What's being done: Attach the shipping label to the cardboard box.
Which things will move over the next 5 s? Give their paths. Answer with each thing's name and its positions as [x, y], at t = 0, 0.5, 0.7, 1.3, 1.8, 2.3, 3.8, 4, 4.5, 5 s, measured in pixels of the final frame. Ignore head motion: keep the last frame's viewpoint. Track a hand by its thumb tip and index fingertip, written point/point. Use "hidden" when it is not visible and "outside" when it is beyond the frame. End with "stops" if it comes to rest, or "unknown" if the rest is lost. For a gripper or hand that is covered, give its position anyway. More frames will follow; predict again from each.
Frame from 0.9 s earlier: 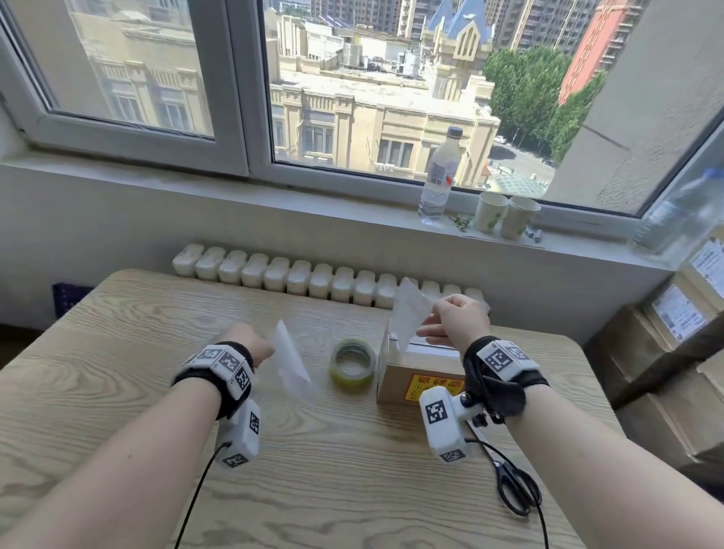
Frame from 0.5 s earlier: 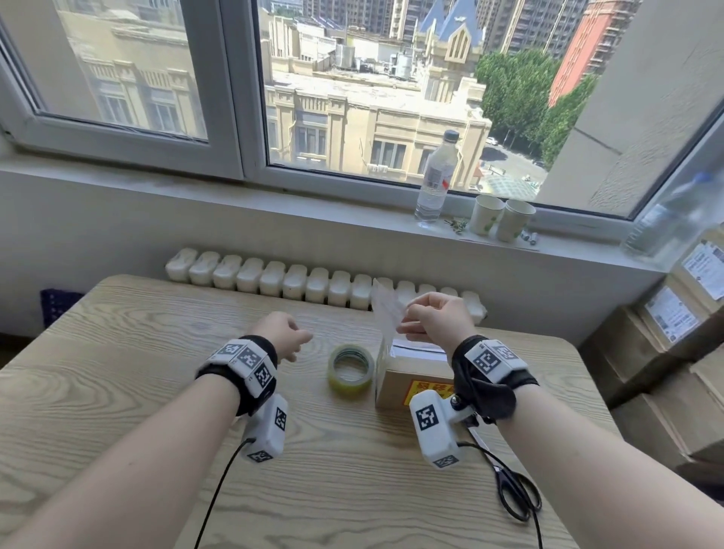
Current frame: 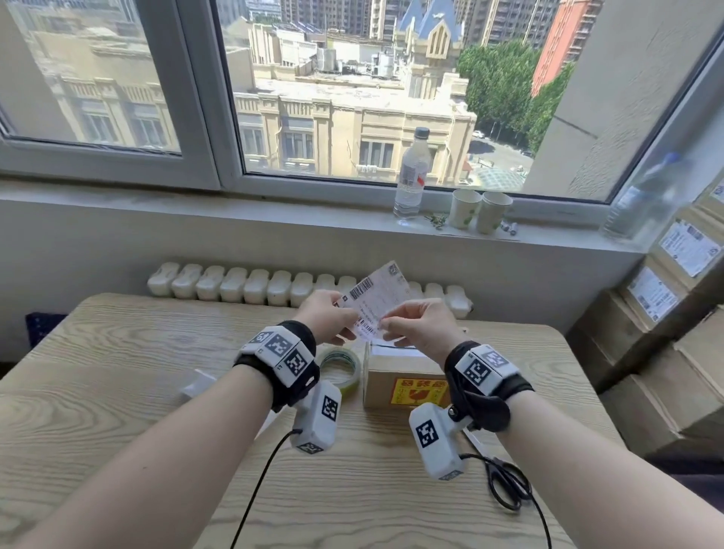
white printed shipping label: [377, 299] [409, 317] [419, 319] [424, 343] [422, 346] stops
left hand: [355, 313]/[359, 314] [380, 338]/[373, 312] [390, 340]/[381, 308] [403, 354]/[392, 330] [407, 358]/[388, 323] [415, 357]/[412, 321] [403, 340]/[384, 328] [398, 326]/[381, 325] [414, 342]/[381, 324] [384, 335]/[374, 327]
right hand: [381, 325]/[380, 324] [434, 330]/[440, 333] [443, 339]/[452, 335] [438, 357]/[459, 356] [438, 361]/[456, 357] [423, 363]/[414, 323] [442, 343]/[456, 334] [441, 329]/[460, 330] [423, 333]/[451, 328] [452, 328]/[455, 318]

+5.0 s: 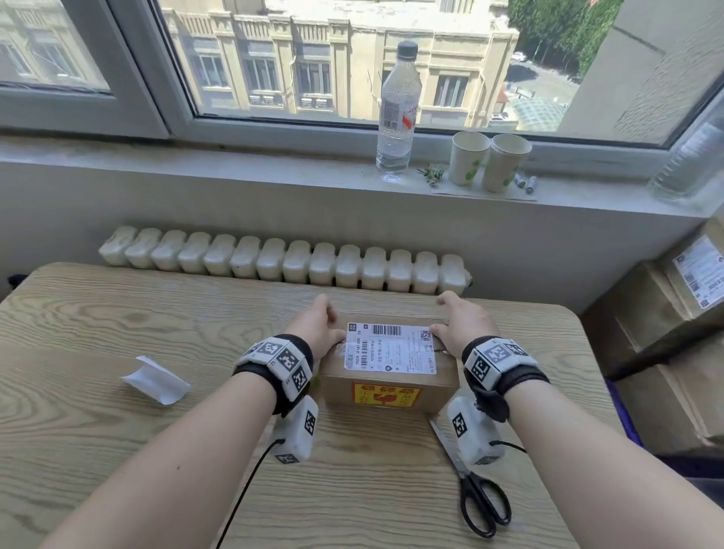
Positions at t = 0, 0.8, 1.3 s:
white printed shipping label: [390, 348] [387, 320] [372, 305]
small cardboard box with yellow sticker: [389, 364] [388, 340] [372, 327]
left hand: [345, 329]/[335, 317] [356, 330]/[356, 312] [351, 317]/[353, 288]
right hand: [431, 321]/[439, 307] [437, 330]/[441, 346] [406, 329]/[405, 339]

